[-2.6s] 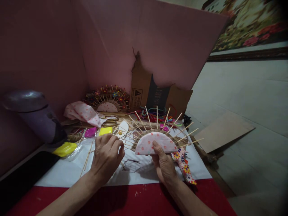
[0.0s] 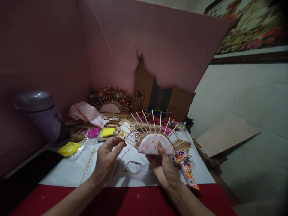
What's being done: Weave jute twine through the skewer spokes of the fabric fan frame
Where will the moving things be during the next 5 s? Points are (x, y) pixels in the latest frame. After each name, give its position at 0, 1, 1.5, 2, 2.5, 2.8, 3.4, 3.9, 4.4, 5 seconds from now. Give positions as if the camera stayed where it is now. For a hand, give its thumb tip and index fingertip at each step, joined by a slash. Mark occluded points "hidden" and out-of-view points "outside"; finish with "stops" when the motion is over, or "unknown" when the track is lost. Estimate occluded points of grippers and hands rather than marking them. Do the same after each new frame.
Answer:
pink fabric fan frame with bare skewer spokes: (156, 142) (152, 146) (152, 147) (151, 147) (155, 142) (149, 145) (124, 137) (127, 166) (125, 171) (125, 172)
jute twine strand: (127, 139) (126, 155) (128, 157) (128, 153) (130, 143) (122, 141) (147, 148) (148, 156) (144, 161) (143, 162)
left hand: (123, 143)/(123, 143) (121, 151)/(120, 152) (120, 153)/(121, 148) (122, 151)/(124, 149) (129, 152)/(133, 143) (136, 148)/(140, 142) (114, 135)/(116, 135) (123, 144)/(122, 144) (121, 142)/(120, 136) (122, 143)/(122, 134)
right hand: (158, 143)/(157, 143) (153, 147)/(152, 146) (152, 147)/(152, 146) (152, 148)/(152, 147) (156, 144)/(156, 144) (149, 146)/(147, 145) (145, 156)/(145, 163) (143, 135)/(140, 137) (140, 142)/(138, 144) (136, 142)/(138, 145)

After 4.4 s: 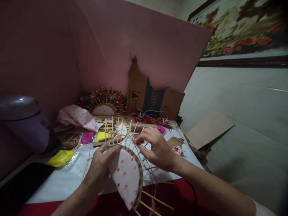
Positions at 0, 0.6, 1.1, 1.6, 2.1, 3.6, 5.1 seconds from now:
pink fabric fan frame with bare skewer spokes: (127, 174) (128, 175) (126, 176) (125, 174) (119, 165) (109, 156) (116, 162)
jute twine strand: (146, 162) (145, 163) (144, 160) (145, 162) (149, 173) (152, 170) (143, 166)
left hand: (122, 146)/(119, 140) (123, 147)/(120, 137) (122, 146)/(120, 139) (121, 146)/(118, 137) (113, 143)/(111, 135) (102, 139)/(101, 136) (109, 141)/(106, 136)
right hand: (140, 144)/(138, 145) (137, 144)/(138, 147) (141, 146)/(143, 149) (144, 147)/(144, 149) (153, 160)/(153, 163) (165, 191)/(169, 206) (147, 158)/(148, 166)

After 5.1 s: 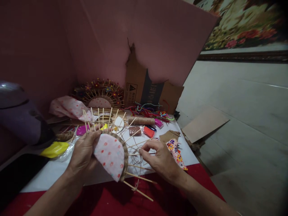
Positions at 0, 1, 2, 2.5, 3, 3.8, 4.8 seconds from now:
pink fabric fan frame with bare skewer spokes: (111, 154) (111, 153) (111, 153) (112, 149) (112, 145) (111, 143) (110, 143)
jute twine strand: (139, 157) (140, 156) (138, 157) (141, 156) (141, 155) (140, 155) (142, 152)
right hand: (142, 150)/(144, 157) (144, 149)/(144, 149) (145, 153)/(141, 157) (146, 150)/(144, 154) (145, 152)/(144, 156) (149, 150)/(142, 151) (147, 148)/(146, 150)

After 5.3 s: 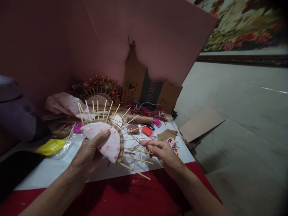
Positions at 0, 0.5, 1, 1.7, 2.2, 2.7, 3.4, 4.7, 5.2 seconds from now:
pink fabric fan frame with bare skewer spokes: (105, 137) (108, 140) (109, 141) (112, 140) (115, 136) stops
jute twine strand: (138, 149) (139, 151) (139, 156) (138, 151) (140, 152) (139, 152) (139, 147) (141, 146) (142, 148)
left hand: (111, 133)/(109, 129) (113, 135)/(113, 131) (116, 137)/(114, 132) (118, 135)/(115, 134) (137, 150)/(136, 152) (130, 146)/(130, 152) (132, 147)/(138, 144) (139, 146)/(142, 145) (139, 145)/(141, 147)
right hand: (148, 147)/(142, 147) (144, 150)/(144, 150) (142, 152)/(143, 155) (142, 146)/(143, 148) (140, 145)/(140, 149) (141, 146)/(142, 146) (141, 144)/(144, 148) (143, 147)/(146, 149) (143, 147)/(145, 148)

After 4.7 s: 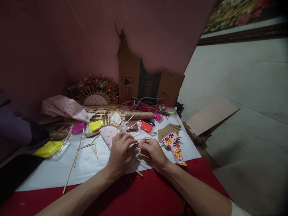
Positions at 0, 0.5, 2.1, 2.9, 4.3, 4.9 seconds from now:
pink fabric fan frame with bare skewer spokes: (110, 134) (110, 134) (110, 134) (116, 133) (92, 125) (94, 125)
jute twine strand: (137, 145) (138, 146) (133, 153) (135, 150) (127, 147) (126, 150)
left hand: (135, 144)/(138, 144) (135, 144)/(137, 145) (138, 215)/(137, 214) (117, 131)/(116, 131) (94, 124)/(95, 120) (98, 125)/(97, 121)
right hand: (138, 146)/(142, 147) (139, 145)/(141, 146) (138, 143)/(142, 145) (137, 142)/(140, 147) (136, 150)/(138, 156) (133, 157)/(133, 163)

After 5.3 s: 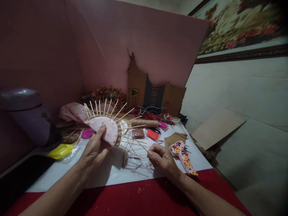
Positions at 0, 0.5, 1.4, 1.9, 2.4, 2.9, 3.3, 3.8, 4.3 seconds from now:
pink fabric fan frame with bare skewer spokes: (104, 127) (108, 129) (109, 126) (116, 131) (120, 134) (124, 138) (127, 140) (130, 143) (130, 144)
jute twine strand: (139, 149) (136, 150) (141, 159) (141, 156) (144, 155) (147, 156) (149, 158) (150, 155) (150, 156)
left hand: (106, 128)/(107, 123) (107, 129)/(109, 123) (116, 135)/(113, 128) (124, 139)/(125, 129) (127, 142)/(127, 138) (131, 146)/(132, 140) (133, 150)/(134, 142) (135, 152)/(136, 144) (134, 154)/(136, 143)
right hand: (148, 152)/(151, 159) (141, 156)/(140, 161) (126, 190)/(129, 181) (140, 134)/(136, 132) (144, 131)/(140, 128) (144, 129)/(138, 125) (137, 127)/(131, 121) (138, 120)/(131, 114) (132, 119)/(123, 114)

